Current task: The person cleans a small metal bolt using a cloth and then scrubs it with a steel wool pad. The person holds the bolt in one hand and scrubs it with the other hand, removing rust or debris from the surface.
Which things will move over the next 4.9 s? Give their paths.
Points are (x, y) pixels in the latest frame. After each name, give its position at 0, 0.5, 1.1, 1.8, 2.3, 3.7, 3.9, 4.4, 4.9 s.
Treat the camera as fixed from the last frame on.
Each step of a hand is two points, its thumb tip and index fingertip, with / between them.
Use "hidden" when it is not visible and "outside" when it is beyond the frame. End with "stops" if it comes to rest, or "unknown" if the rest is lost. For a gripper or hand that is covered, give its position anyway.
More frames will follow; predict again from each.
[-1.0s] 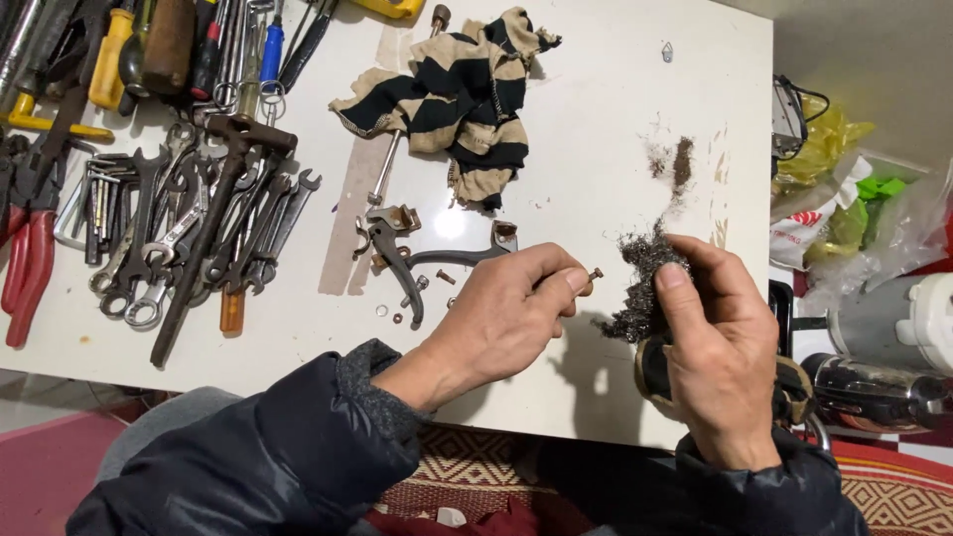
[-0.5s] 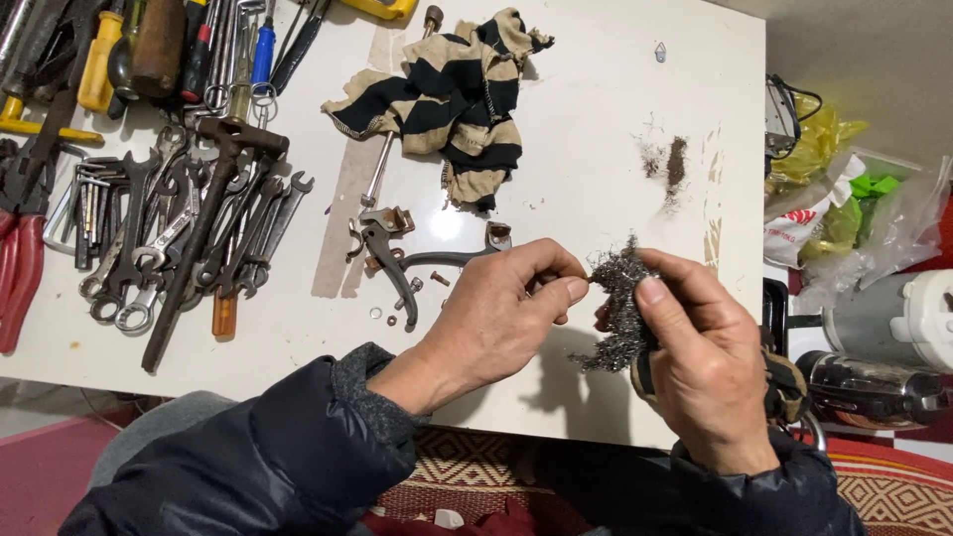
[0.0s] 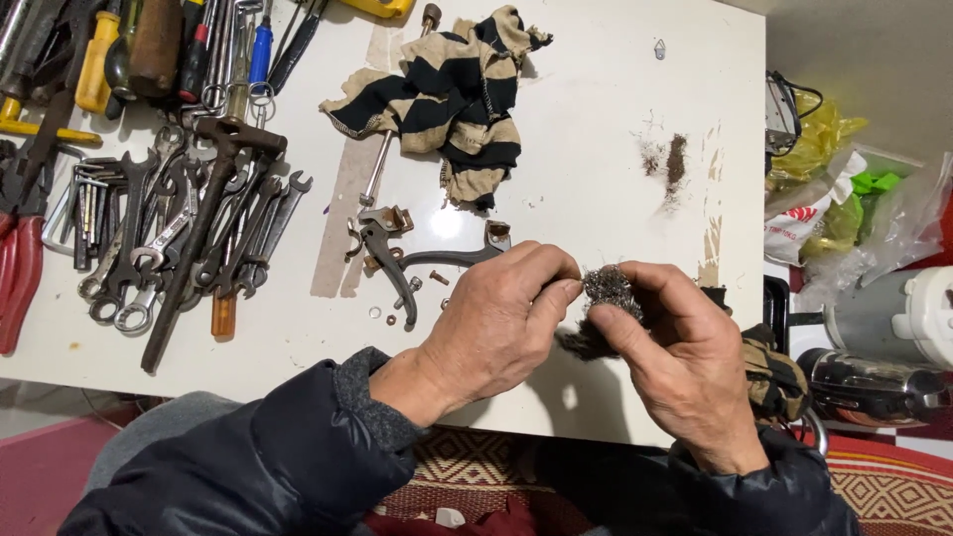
steel wool pad: (605, 301) (614, 311) (591, 326) (590, 330) (593, 331) (587, 333) (612, 305) (591, 323) (604, 319)
left hand: (574, 281)/(572, 286) (583, 289)/(584, 301) (577, 290)/(575, 300) (587, 312)/(580, 332) (584, 310)/(576, 316) (543, 307)/(561, 321) (581, 283)/(578, 303) (581, 287)/(582, 310) (583, 297)/(572, 302)
right hand: (599, 314)/(611, 276) (641, 294)/(627, 250) (621, 310)/(615, 279) (613, 323)/(606, 301) (611, 320)/(606, 298) (607, 316)/(611, 297) (646, 295)/(649, 267) (620, 316)/(617, 286) (625, 304)/(627, 278)

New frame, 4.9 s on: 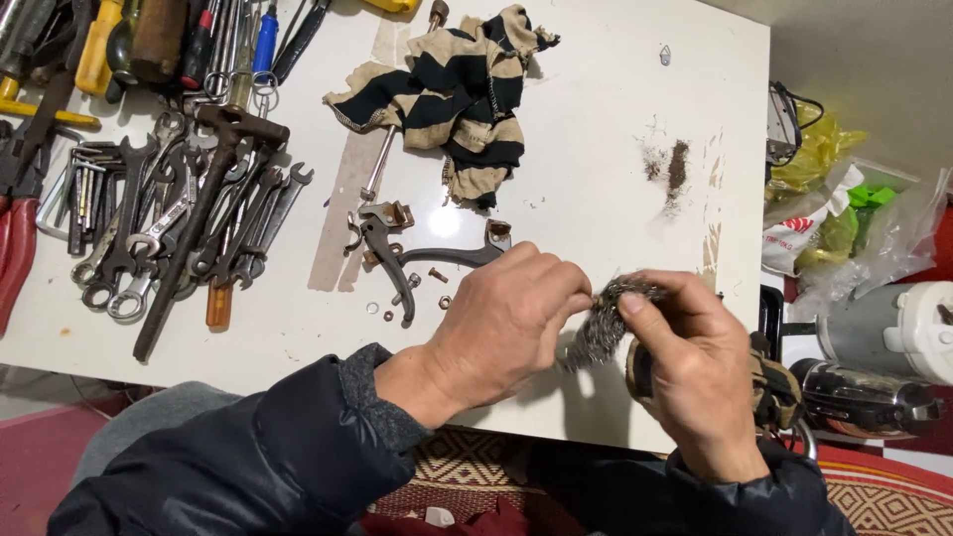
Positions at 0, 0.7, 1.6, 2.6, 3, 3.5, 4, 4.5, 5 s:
steel wool pad: (605, 320) (610, 311) (602, 325) (587, 334) (588, 339) (579, 347) (589, 341) (577, 345) (581, 357)
left hand: (585, 297)/(574, 302) (594, 310)/(583, 317) (587, 284)/(573, 302) (581, 302)/(577, 328) (586, 305)/(572, 330) (582, 306)/(579, 329) (585, 307)/(577, 322) (580, 310)/(585, 331) (590, 314)/(589, 337)
right hand: (625, 305)/(629, 279) (620, 313)/(630, 282) (622, 308)/(627, 278) (588, 332)/(603, 302) (597, 335)/(609, 304) (598, 335)/(604, 317) (610, 327)/(612, 298) (598, 333)/(603, 304) (605, 337)/(606, 321)

